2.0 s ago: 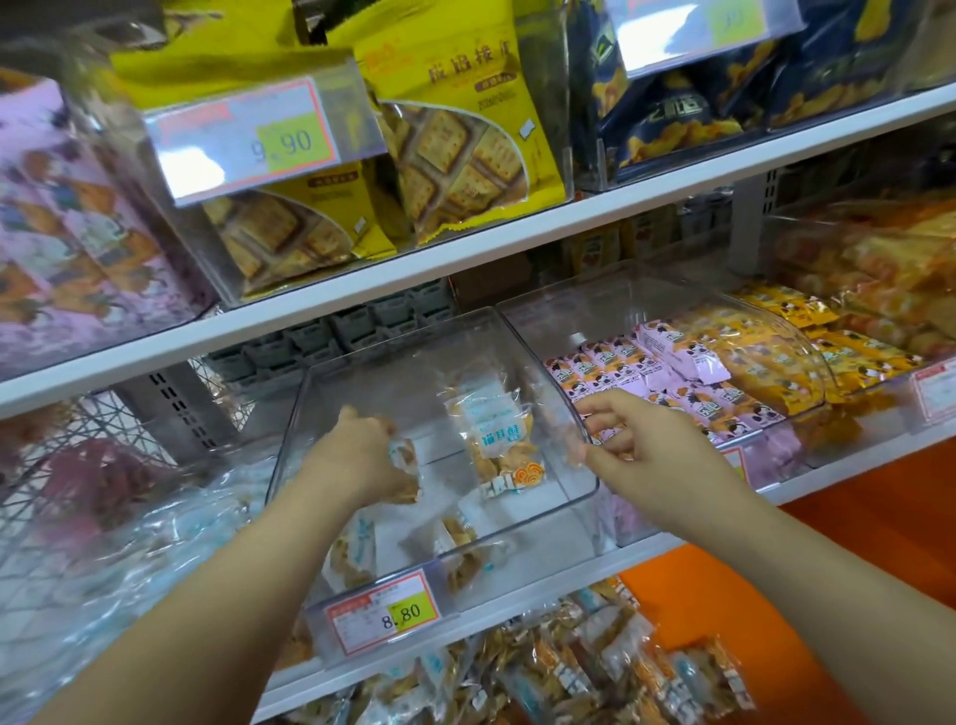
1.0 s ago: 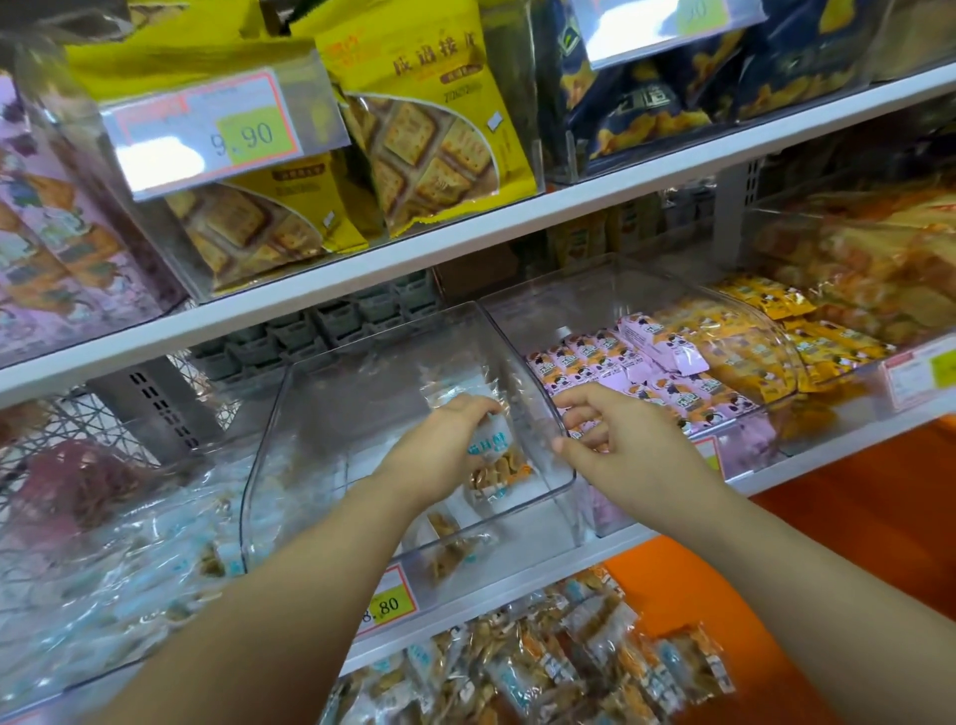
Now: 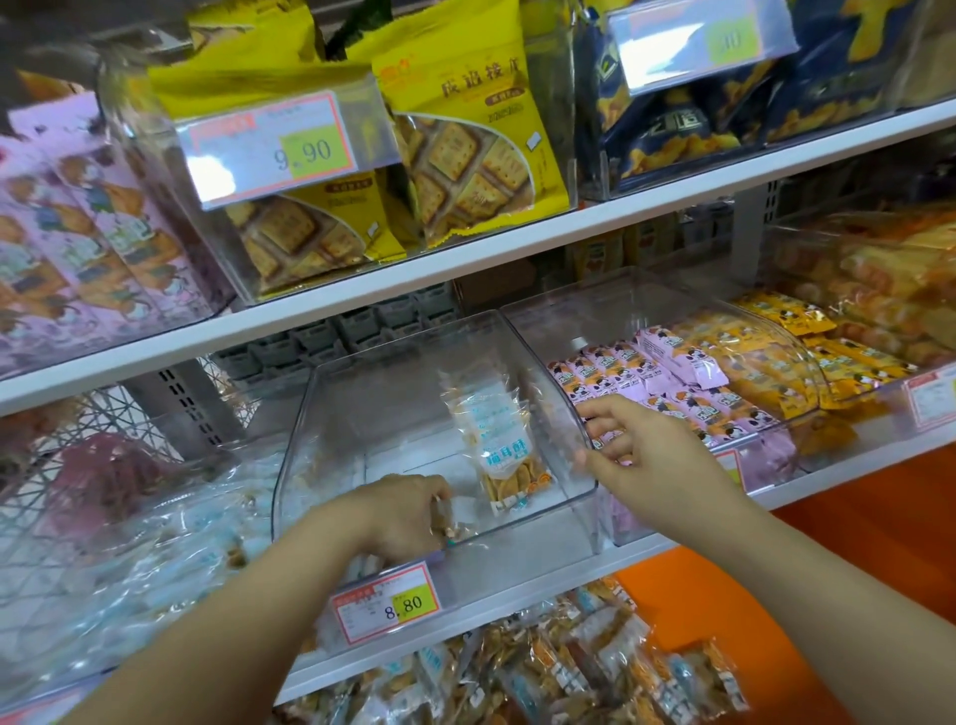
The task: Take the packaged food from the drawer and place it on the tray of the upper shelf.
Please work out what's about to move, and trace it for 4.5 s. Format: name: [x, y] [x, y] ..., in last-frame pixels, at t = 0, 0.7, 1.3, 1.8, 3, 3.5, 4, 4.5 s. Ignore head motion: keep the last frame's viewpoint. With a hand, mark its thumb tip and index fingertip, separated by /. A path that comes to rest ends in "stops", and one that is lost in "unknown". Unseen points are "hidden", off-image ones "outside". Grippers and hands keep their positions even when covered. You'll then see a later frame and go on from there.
clear snack packet with teal label: [447, 519] [494, 440] [524, 406] [511, 484] [535, 533] stops
clear snack packet with teal label: [363, 565] [363, 565] [363, 565] hidden [434, 440] [548, 454] [521, 488] [520, 499]
left hand: [447, 553]/[453, 511] [473, 443]/[506, 431] [521, 418]/[502, 382] [511, 491]/[497, 461] [449, 444]/[425, 398] [517, 454]/[528, 406] [506, 500]/[494, 463] [530, 541]/[510, 469]
right hand: [573, 445]/[567, 401] [530, 447]/[523, 387] [535, 437]/[549, 376] [576, 419]/[567, 372] [572, 410]/[559, 377] [546, 430]/[552, 405] [585, 393]/[574, 372] [582, 406]/[566, 387]

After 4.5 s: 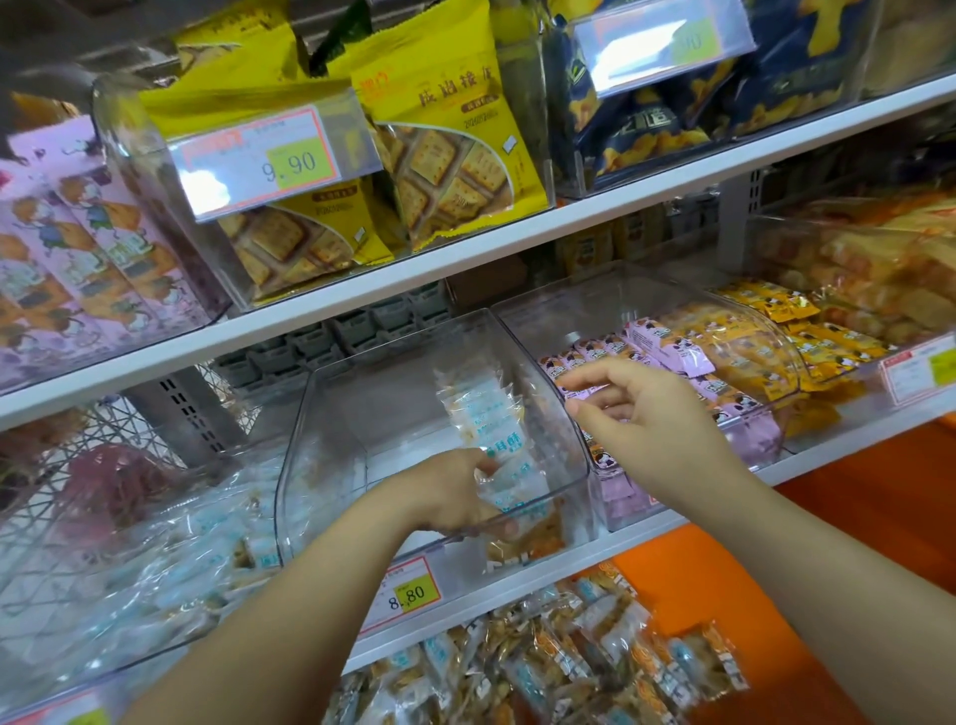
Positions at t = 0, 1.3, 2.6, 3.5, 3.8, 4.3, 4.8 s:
clear snack packet with teal label: [515, 490] [523, 475] stops
clear snack packet with teal label: hidden hidden outside outside outside [162, 480] [291, 409]
bunch of clear snack packets: hidden hidden outside outside outside [299, 452] [332, 498]
left hand: [525, 530]/[505, 463] [497, 470]/[472, 447] outside outside outside [145, 474]/[99, 520] [251, 407]/[245, 403]
right hand: [568, 397]/[552, 379] [543, 481]/[528, 479] outside outside outside [290, 455]/[303, 431] [364, 381]/[347, 391]

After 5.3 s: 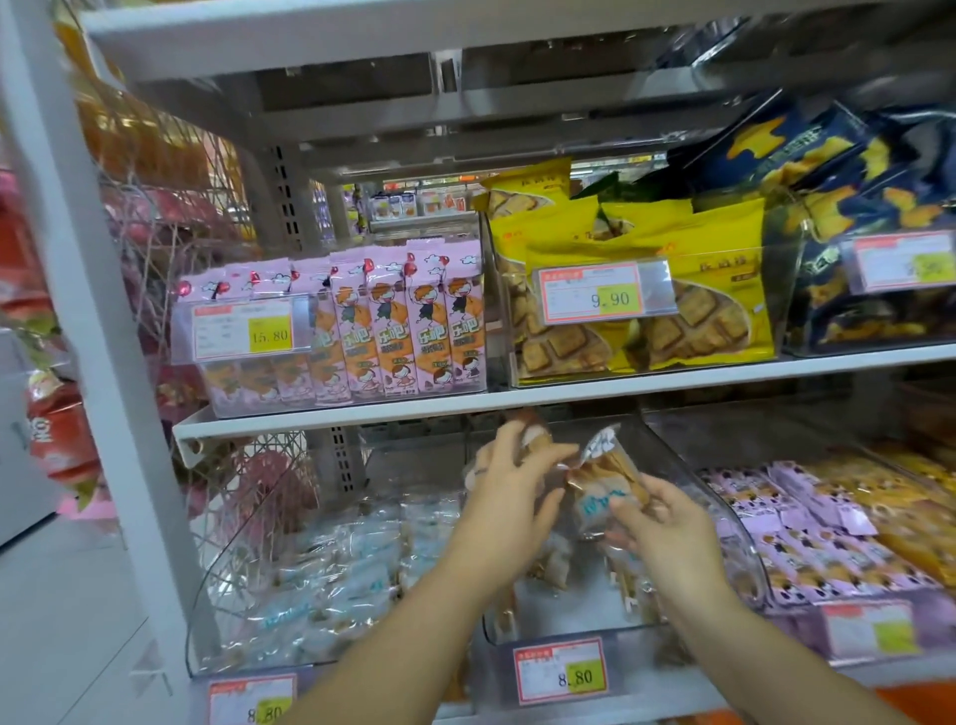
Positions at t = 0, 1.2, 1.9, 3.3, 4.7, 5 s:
clear snack packet with teal label: [603, 484] [773, 519] [699, 584] [702, 593] hidden hidden
clear snack packet with teal label: hidden hidden hidden hidden [575, 590] [569, 568]
left hand: [560, 484]/[580, 442] [698, 617]/[678, 597] [640, 564]/[654, 575] [677, 595]/[692, 613] [486, 567]/[498, 562] [475, 559]/[493, 555]
right hand: [613, 503]/[612, 479] [760, 509]/[755, 517] [687, 573]/[709, 567] [731, 564]/[697, 562] [565, 562]/[546, 534] [558, 578]/[553, 545]

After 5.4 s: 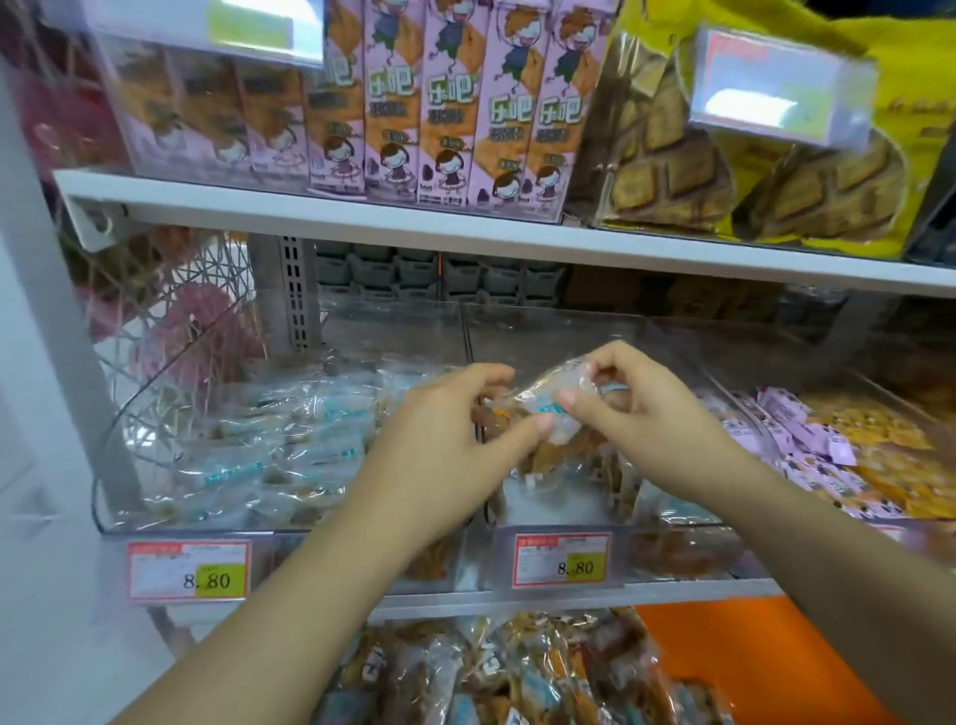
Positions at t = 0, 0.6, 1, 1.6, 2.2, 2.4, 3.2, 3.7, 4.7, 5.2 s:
clear snack packet with teal label: [550, 411] [535, 410] [574, 422] [432, 365] [470, 379] [515, 408] [475, 382] [385, 355] [468, 353] [502, 425]
clear snack packet with teal label: hidden hidden hidden [517, 420] [617, 364] [586, 367] [504, 382] [403, 355] [488, 358] [516, 434]
clear snack packet with teal label: hidden hidden hidden [532, 454] [532, 454] [531, 452] [528, 449] [527, 447] [588, 399] [577, 454]
left hand: [551, 418]/[523, 369] [531, 403]/[529, 389] [564, 456]/[559, 382] [427, 353]/[404, 340] [481, 385]/[463, 355] [530, 389]/[529, 376] [504, 387]/[498, 368] [399, 333]/[373, 345] [474, 367]/[461, 348] [518, 419]/[540, 387]
right hand: [552, 388]/[575, 384] [538, 414]/[532, 388] [585, 336]/[576, 350] [513, 429]/[528, 366] [619, 352]/[625, 331] [583, 354]/[620, 340] [510, 425]/[542, 306] [527, 457]/[514, 418] [595, 386]/[556, 370] [561, 460]/[545, 377]

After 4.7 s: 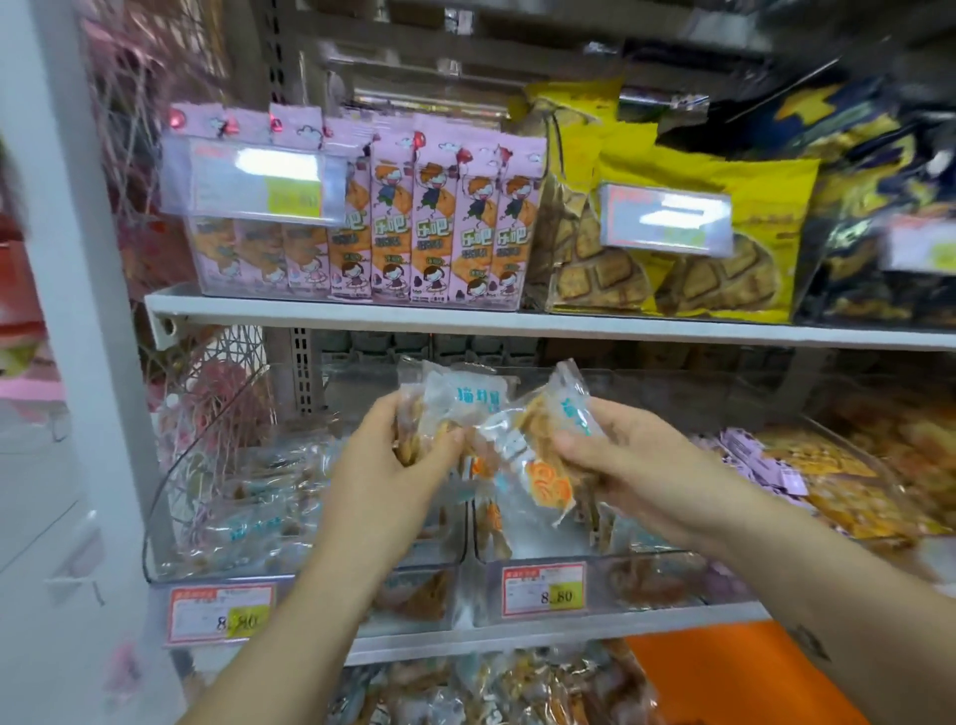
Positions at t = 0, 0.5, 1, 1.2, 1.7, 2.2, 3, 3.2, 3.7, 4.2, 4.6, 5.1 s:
clear snack packet with teal label: [453, 414] [481, 471] [488, 477] [520, 501] [614, 453] [621, 447] [530, 423] [537, 441] [536, 449] [543, 451] [527, 456] [527, 456]
clear snack packet with teal label: [468, 417] [492, 476] [503, 483] [534, 507] [620, 458] [625, 450] [531, 426] [537, 442] [536, 450] [543, 452] [527, 456] [527, 456]
clear snack packet with teal label: [541, 445] [536, 488] [540, 502] [564, 520] [630, 465] [629, 454] [533, 429] [538, 445] [537, 453] [544, 455] [528, 459] [528, 459]
left hand: [458, 424]/[446, 411] [493, 464]/[511, 438] [527, 540]/[510, 439] [554, 561]/[538, 444] [622, 481]/[606, 386] [606, 453]/[603, 409] [537, 420]/[521, 389] [546, 440]/[537, 404] [527, 428]/[526, 388] [517, 438]/[537, 400] [524, 414]/[547, 395] [469, 465]/[487, 455]
right hand: [548, 436]/[521, 424] [526, 494]/[510, 430] [549, 513]/[541, 385] [578, 549]/[540, 463] [615, 471]/[633, 385] [610, 451]/[636, 374] [646, 455]/[646, 414] [646, 454]/[645, 415] [643, 453]/[643, 415] [645, 452]/[644, 416] [635, 448]/[629, 418] [490, 490]/[461, 447]

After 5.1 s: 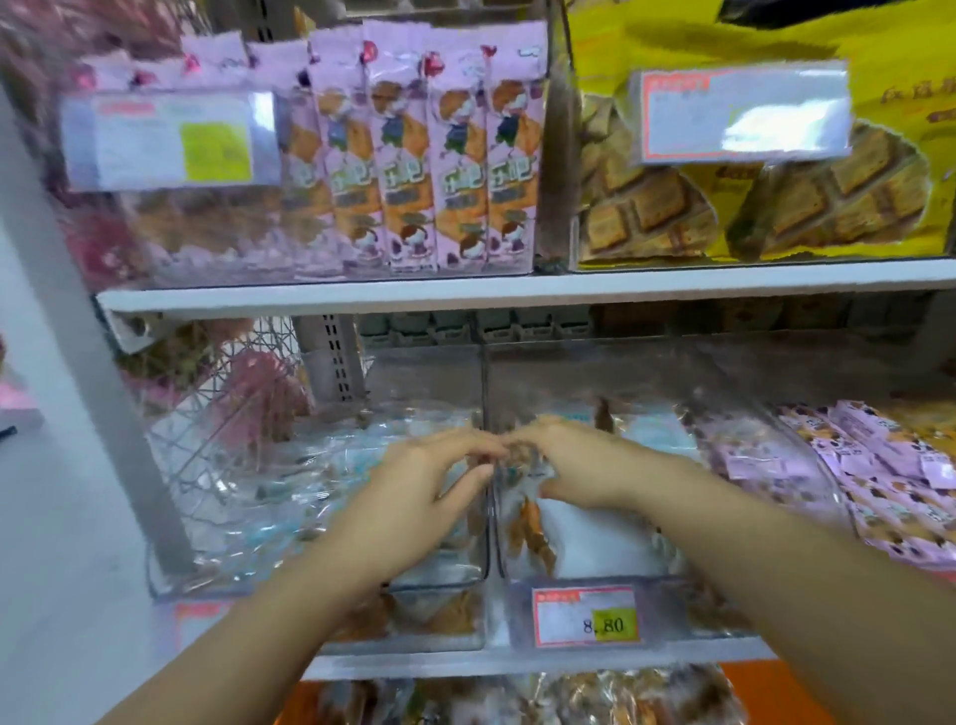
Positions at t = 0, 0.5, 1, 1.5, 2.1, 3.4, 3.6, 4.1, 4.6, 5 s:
clear snack packet with teal label: [518, 460] [523, 463] [512, 450] [476, 411] [507, 427] [517, 379] [515, 385] [507, 408] [500, 417] [500, 417]
left hand: [491, 465]/[513, 452] [486, 471]/[511, 455] [517, 463]/[511, 381] [500, 432]/[481, 357] [514, 459]/[511, 406] [496, 458]/[505, 436] stops
right hand: [525, 487]/[492, 438] [525, 451]/[520, 448] [550, 400]/[519, 393] [530, 445]/[532, 325] [536, 471]/[570, 398] [532, 387]/[543, 368] [527, 387]/[529, 371] [519, 408]/[509, 389] [522, 395]/[527, 373] [578, 446]/[524, 433]

